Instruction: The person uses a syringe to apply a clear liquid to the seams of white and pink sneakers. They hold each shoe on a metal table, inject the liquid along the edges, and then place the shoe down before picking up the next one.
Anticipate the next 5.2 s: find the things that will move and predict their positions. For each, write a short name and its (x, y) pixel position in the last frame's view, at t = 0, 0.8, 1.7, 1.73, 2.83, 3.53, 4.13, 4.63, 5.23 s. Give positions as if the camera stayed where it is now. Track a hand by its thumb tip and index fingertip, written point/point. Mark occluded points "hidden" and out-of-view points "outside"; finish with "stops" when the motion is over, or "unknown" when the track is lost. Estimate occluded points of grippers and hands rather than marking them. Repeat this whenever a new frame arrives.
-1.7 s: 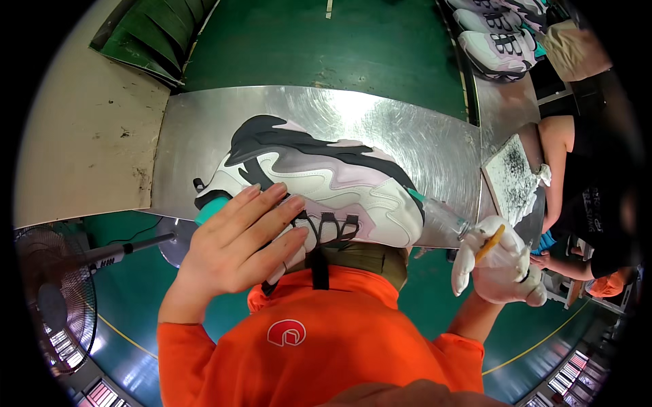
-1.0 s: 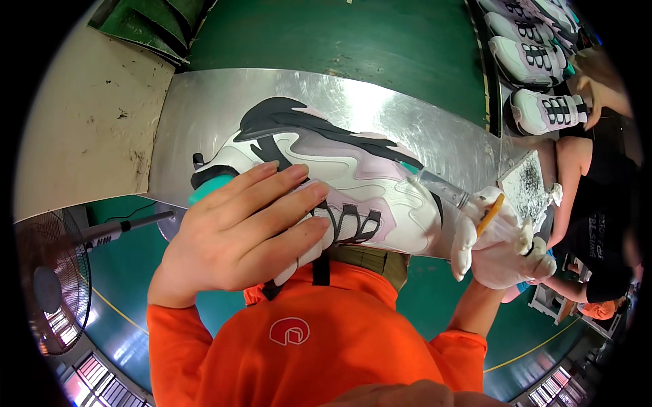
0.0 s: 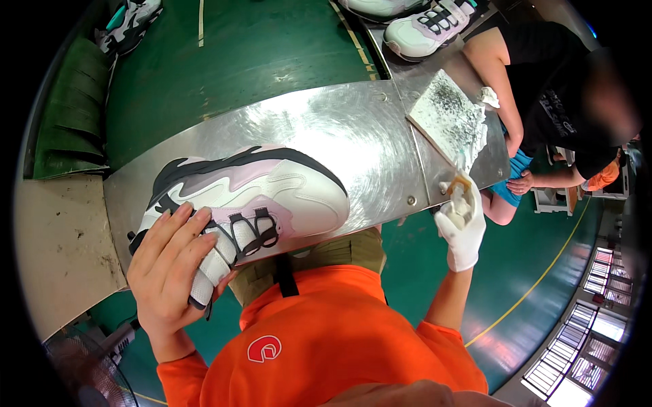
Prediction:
clear syringe with green tip: (461, 178) (337, 158) (338, 158) (339, 158) (368, 178) (379, 202) (387, 213) (370, 208) (340, 201)
white and pink sneaker: (244, 209) (224, 209) (223, 209) (224, 209) (238, 211) (246, 228) (249, 223) (253, 213) (244, 179)
left hand: (230, 265)/(207, 235) (216, 254)/(214, 242) (216, 255)/(216, 242) (216, 256)/(216, 244) (214, 263)/(218, 248) (259, 288)/(236, 278) (262, 283)/(241, 275) (254, 277)/(229, 254) (223, 222)/(191, 170)
right hand: (441, 212)/(464, 174) (507, 169)/(362, 144) (506, 175)/(369, 147) (507, 176)/(370, 148) (505, 221)/(390, 170) (471, 258)/(414, 211) (465, 279)/(425, 250) (406, 301)/(381, 220) (353, 300)/(346, 226)

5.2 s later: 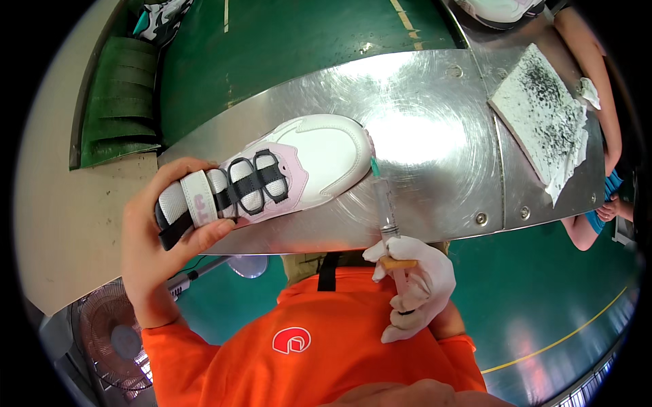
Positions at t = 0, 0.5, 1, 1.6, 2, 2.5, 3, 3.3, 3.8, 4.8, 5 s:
clear syringe with green tip: (386, 209) (382, 209) (334, 198) (198, 126) (199, 91) (449, 57) (462, 154) (396, 127) (271, 84) (318, 44) (390, 60)
white and pink sneaker: (270, 175) (260, 183) (168, 244) (221, 188) (251, 173) (257, 175) (252, 186) (241, 210) (230, 213) (229, 209) (238, 209)
left hand: (230, 232)/(205, 172) (275, 175)/(330, 99) (162, 181)/(225, 47) (137, 137)/(158, 101) (146, 128)/(174, 100) (258, 303)/(255, 285) (179, 198)/(200, 177) (192, 253)/(205, 242) (191, 253)/(202, 238) stops
right hand: (375, 326)/(383, 245) (372, 320)/(378, 240) outside/(382, 250) (194, 250)/(254, 101) (267, 216)/(240, 67) (451, 221)/(487, 68) (407, 237)/(455, 150) (391, 235)/(358, 174) (353, 182)/(273, 156) (397, 182)/(328, 151) (402, 195)/(358, 127)

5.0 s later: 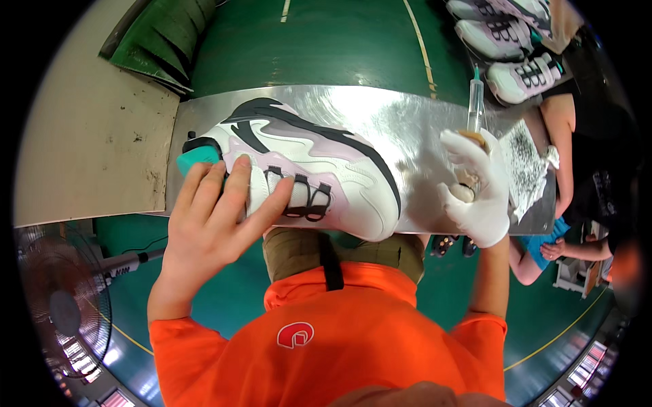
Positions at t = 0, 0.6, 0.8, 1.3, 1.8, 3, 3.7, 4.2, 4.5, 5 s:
clear syringe with green tip: (475, 109) (486, 167) (495, 168) (486, 199) (458, 208) (462, 151) (502, 195) (501, 199) (501, 185) (503, 170)
white and pink sneaker: (301, 168) (309, 123) (313, 135) (322, 152) (316, 157) (321, 160) (348, 1) outside stops
white and pink sneaker: (525, 10) (525, 10) (525, 10) (525, 10) (525, 10) (525, 10) (525, 10) (525, 10) (517, 10) (307, 130)
left hand: (238, 191)/(281, 176) (256, 162)/(261, 129) (267, 178)/(284, 163) (286, 195)/(312, 184) (286, 200)/(311, 195) (291, 199)/(318, 190) outside outside outside/(500, 5) (322, 180)/(323, 164)
right hand: (449, 185)/(447, 135) (440, 193)/(481, 164) (448, 197)/(488, 171) (483, 246)/(486, 205) (499, 284)/(463, 226) (412, 218)/(465, 160) (453, 205)/(499, 198) (452, 204)/(492, 202) (448, 188)/(493, 181) (464, 172)/(498, 166)

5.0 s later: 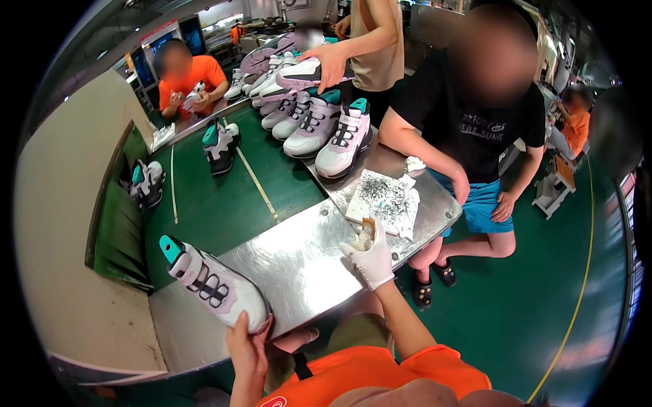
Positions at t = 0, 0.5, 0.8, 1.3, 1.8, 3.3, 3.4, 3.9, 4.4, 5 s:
clear syringe with green tip: (371, 219) (372, 219) (385, 219) (372, 227) (281, 268) (289, 270) (291, 270) (308, 276) (319, 277) (325, 283)
white and pink sneaker: (217, 287) (237, 279) (231, 305) (233, 296) (227, 308) (230, 305) (230, 305) (238, 308) (249, 316) (251, 312)
left hand: (245, 312)/(247, 302) (226, 291)/(220, 246) (225, 337)/(222, 327) (225, 333)/(227, 323) (223, 335)/(224, 327) (223, 337)/(220, 329) (221, 336)/(221, 332) (232, 341)/(229, 335) (256, 361)/(245, 342) (255, 358)/(245, 342)
right hand: (342, 246)/(367, 219) (355, 249)/(372, 219) (381, 257)/(384, 225) (373, 253)/(368, 228) (322, 253)/(294, 253) (351, 244)/(300, 257) (357, 245)/(303, 258) (390, 260)/(325, 263) (398, 279)/(335, 271) (406, 304)/(351, 286)

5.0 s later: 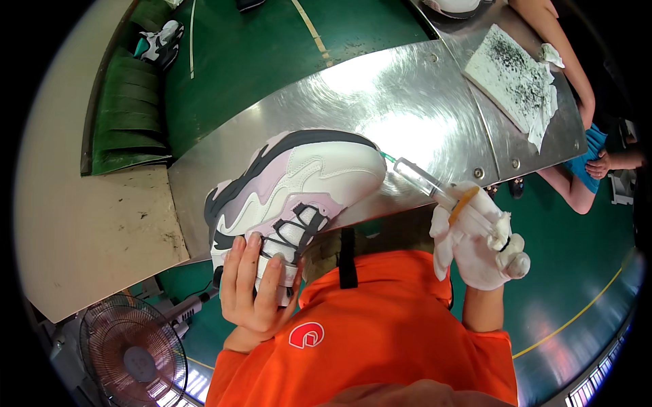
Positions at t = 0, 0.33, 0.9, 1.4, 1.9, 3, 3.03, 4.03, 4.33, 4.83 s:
clear syringe with green tip: (421, 180) (411, 186) (388, 172) (382, 183) (387, 183) (230, 110) (234, 108) (395, 109) (365, 120) (349, 119)
white and pink sneaker: (290, 198) (288, 198) (281, 161) (282, 145) (260, 173) (226, 166) (227, 166) (272, 157) (264, 162) (261, 167)
left hand: (288, 263)/(273, 256) (287, 262)/(272, 251) (251, 208)/(223, 165) (238, 177)/(247, 116) (343, 146)/(350, 123) (166, 148)/(182, 117) (167, 147)/(182, 117) (274, 149)/(222, 113) (242, 148)/(218, 134) (254, 147)/(225, 132)
right hand: (524, 277)/(460, 202) (463, 305)/(425, 201) (404, 298)/(393, 201) (384, 290)/(383, 215) (413, 306)/(399, 213) (325, 108)/(250, 95) (327, 109)/(256, 98) (376, 200)/(371, 135) (362, 204)/(336, 166) (357, 204)/(326, 173)

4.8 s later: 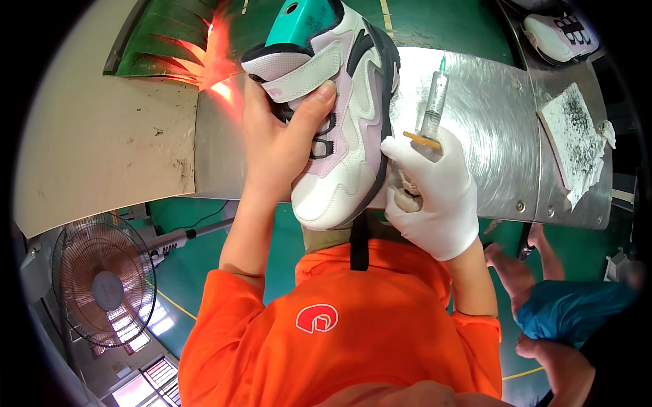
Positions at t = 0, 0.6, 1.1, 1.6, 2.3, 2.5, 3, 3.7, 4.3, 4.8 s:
clear syringe with green tip: (434, 106) (467, 98) (470, 79) (542, 158) (555, 155) (557, 150) (554, 135) (551, 140) (558, 148) (568, 174)
white and pink sneaker: (334, 117) (339, 112) (344, 110) outside outside outside outside outside outside hidden
white and pink sneaker: hidden hidden hidden hidden hidden hidden (356, 121) (517, 372) (360, 144) (354, 140)
left hand: (330, 92)/(297, 65) (337, 93)/(300, 57) (348, 93)/(308, 50) outside unknown
right hand: (408, 192)/(391, 149) (424, 171)/(428, 150) (414, 148)/(421, 126) (494, 180)/(551, 150) (498, 166)/(549, 154) (505, 154)/(542, 140) (508, 138)/(546, 132) (506, 138)/(540, 130) (520, 162)/(544, 145) (547, 212)/(566, 178)

